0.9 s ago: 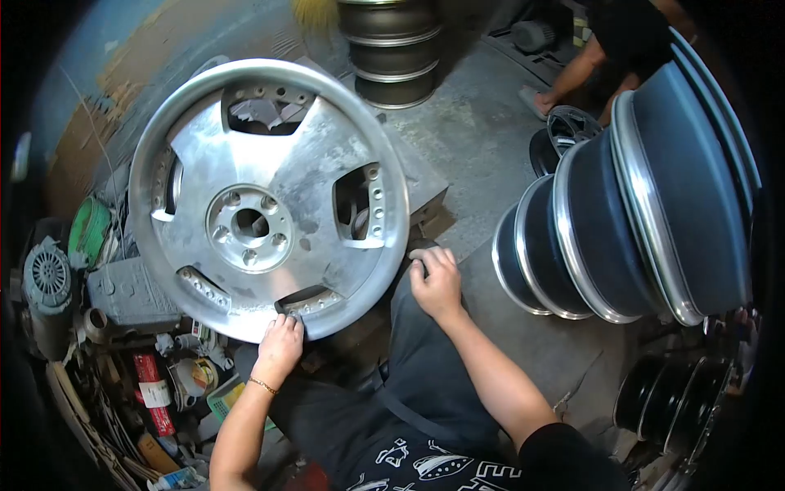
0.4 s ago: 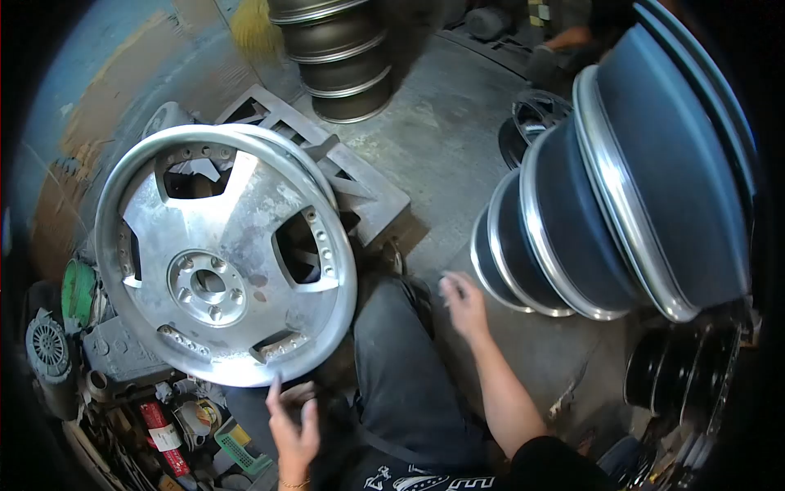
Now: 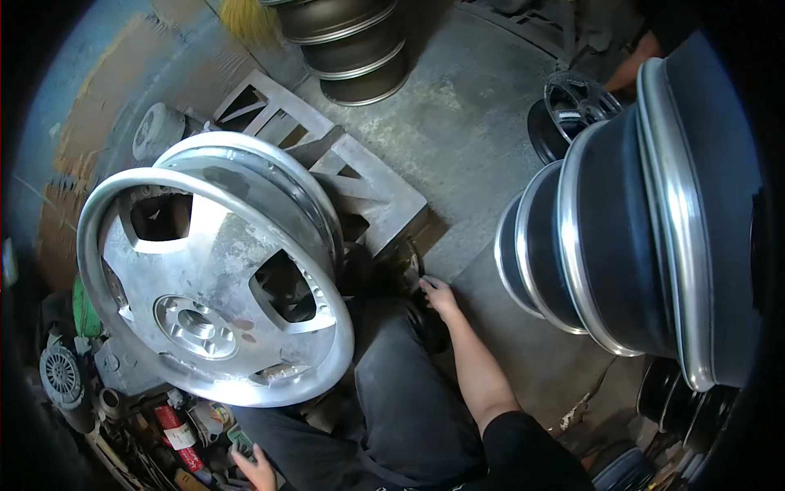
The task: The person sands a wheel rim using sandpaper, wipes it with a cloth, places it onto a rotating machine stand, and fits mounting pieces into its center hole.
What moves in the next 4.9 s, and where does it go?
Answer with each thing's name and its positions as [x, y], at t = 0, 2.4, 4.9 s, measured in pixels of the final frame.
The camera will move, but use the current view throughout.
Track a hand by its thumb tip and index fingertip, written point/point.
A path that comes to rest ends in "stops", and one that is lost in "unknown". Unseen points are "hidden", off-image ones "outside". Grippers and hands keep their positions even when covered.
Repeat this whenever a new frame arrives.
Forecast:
left hand: [251, 447]/[236, 440] [279, 479]/[282, 476] unknown
right hand: [423, 282]/[422, 282] [377, 309]/[374, 288] unknown

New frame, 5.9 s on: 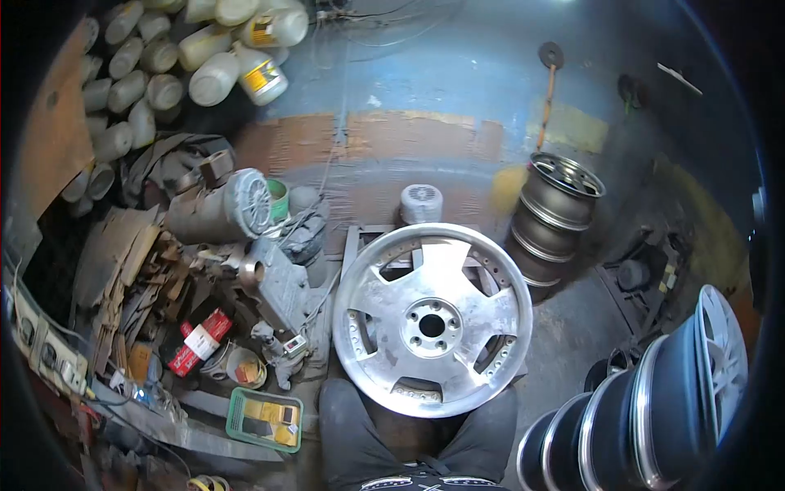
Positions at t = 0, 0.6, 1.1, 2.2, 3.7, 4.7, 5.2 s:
polished silver five-spoke wheel rim: [432, 322] [432, 322] [432, 322] [433, 317] [333, 292] [316, 309] [316, 303]
pale lilac cloth: hidden hidden hidden hidden [463, 234] [447, 267] [487, 291]

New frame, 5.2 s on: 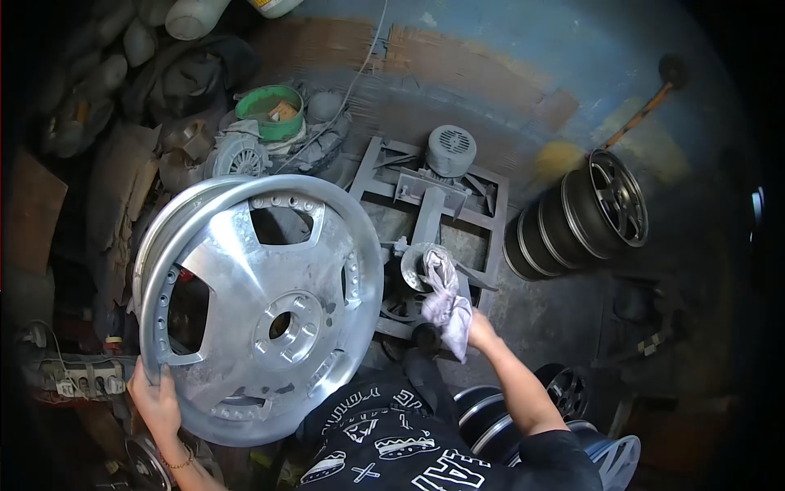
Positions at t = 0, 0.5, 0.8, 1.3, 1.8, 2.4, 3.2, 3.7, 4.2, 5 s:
polished silver five-spoke wheel rim: [264, 314] [265, 316] [261, 317] [279, 315] [401, 286] [439, 263] [426, 261] stops
pale lilac cloth: [446, 304] [533, 188] [466, 294] [395, 354] [420, 369] [450, 385] [446, 366] [455, 370] [569, 362] hidden
left hand: [163, 368]/[151, 351] [161, 365]/[150, 349] [163, 365]/[151, 349] [159, 363]/[145, 346] [263, 462]/[239, 490] [344, 180]/[351, 169] [368, 185]/[374, 179] [362, 189]/[362, 180] [549, 382]/[575, 344] [651, 411]/[662, 393]
right hand: [450, 323]/[452, 315] [550, 224]/[550, 215] [479, 291]/[470, 287] [390, 308]/[382, 311] [461, 360]/[454, 352] [482, 354]/[479, 358] [477, 334]/[474, 344] [475, 330]/[470, 339] [584, 370]/[592, 358] unknown

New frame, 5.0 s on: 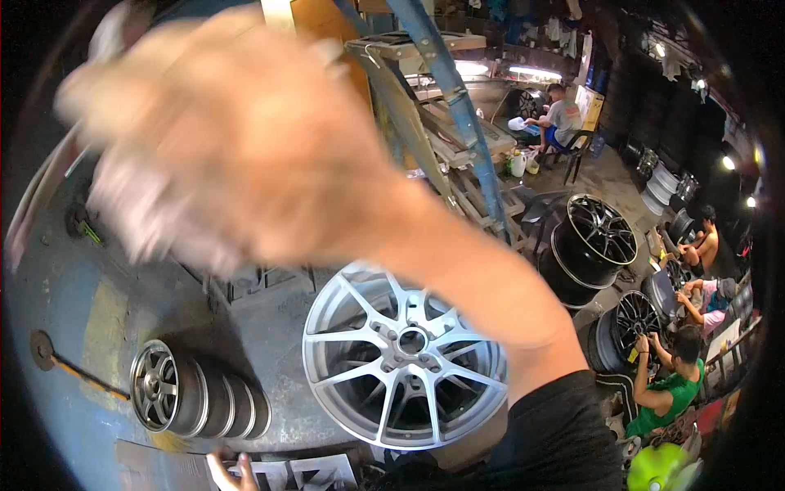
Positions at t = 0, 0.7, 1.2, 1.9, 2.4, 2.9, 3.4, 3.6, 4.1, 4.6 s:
left hand: [240, 456]/[223, 447] outside outside unknown
right hand: [180, 208]/[129, 106] [327, 242]/[332, 224] outside outside/[387, 487] outside outside outside outside outside outside

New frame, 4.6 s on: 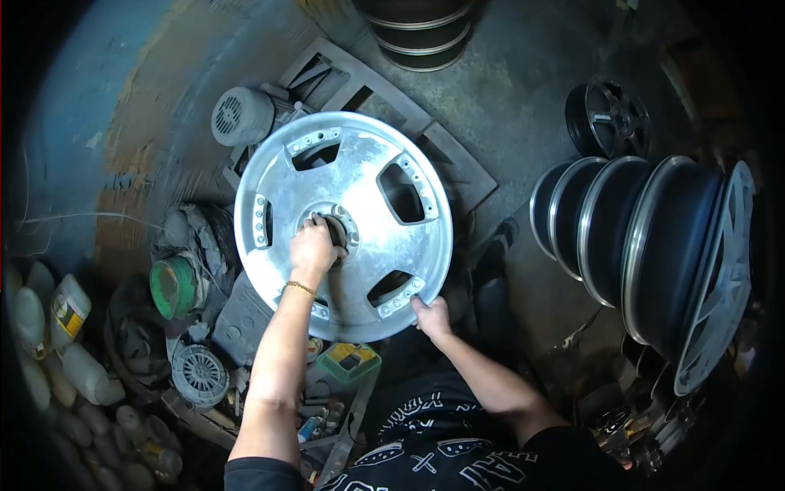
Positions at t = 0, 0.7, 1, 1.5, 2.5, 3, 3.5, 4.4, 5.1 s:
large metal washer disc: hidden hidden hidden [482, 247] [300, 241] [329, 226] [332, 222] [330, 230] [330, 230]
large hex nut: hidden hidden hidden hidden hidden hidden hidden [164, 403] [317, 238]
left hand: [341, 255]/[313, 218] [337, 254]/[317, 223] [337, 253]/[318, 222] [332, 249]/[319, 223] [317, 269]/[271, 223] [351, 254]/[299, 211] [353, 248]/[298, 212] [176, 402]/[149, 400] [316, 262]/[304, 231]
right hand: [410, 297]/[411, 305] [453, 254]/[463, 248] [444, 236]/[457, 231] [481, 246]/[488, 254] [363, 276]/[332, 216] [501, 317]/[516, 274] [484, 308]/[496, 267] [377, 292]/[371, 252] [551, 305]/[563, 283]

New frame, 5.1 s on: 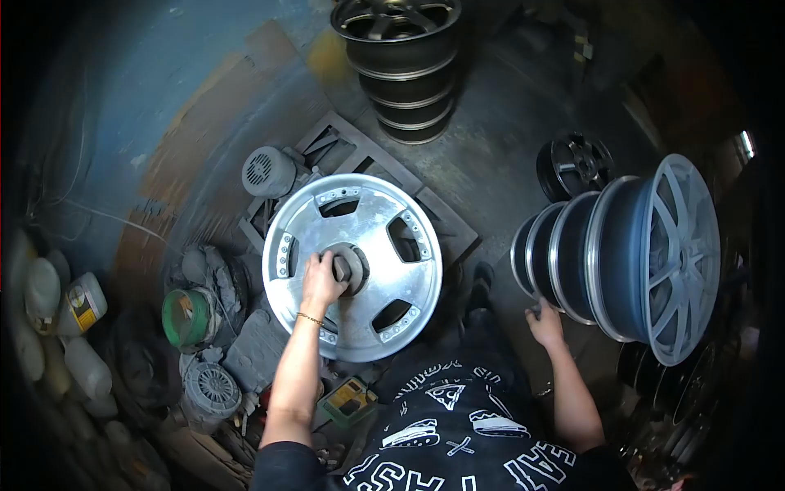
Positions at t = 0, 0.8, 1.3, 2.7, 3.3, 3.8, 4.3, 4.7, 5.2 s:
large hex nut: [340, 266] [338, 268] [341, 263] [325, 259] [322, 282] [322, 282] [334, 268] stops
small metal washer disc: hidden hidden hidden hidden [175, 413] [306, 376] [383, 243] [367, 269] [372, 285]
left hand: [340, 283]/[332, 259] [349, 273]/[331, 253] [344, 294]/[355, 270] [322, 251]/[299, 255] [181, 404]/[172, 419] [320, 390]/[301, 354] [330, 276]/[316, 259] [327, 278]/[319, 257] [325, 276]/[327, 255]
right hand: [527, 312]/[535, 294] [519, 315]/[526, 301] [508, 305]/[514, 291] [401, 190]/[394, 170] [411, 305]/[402, 282] [328, 389]/[293, 371] [385, 237]/[392, 218] [369, 259]/[374, 242] [370, 273]/[374, 264]

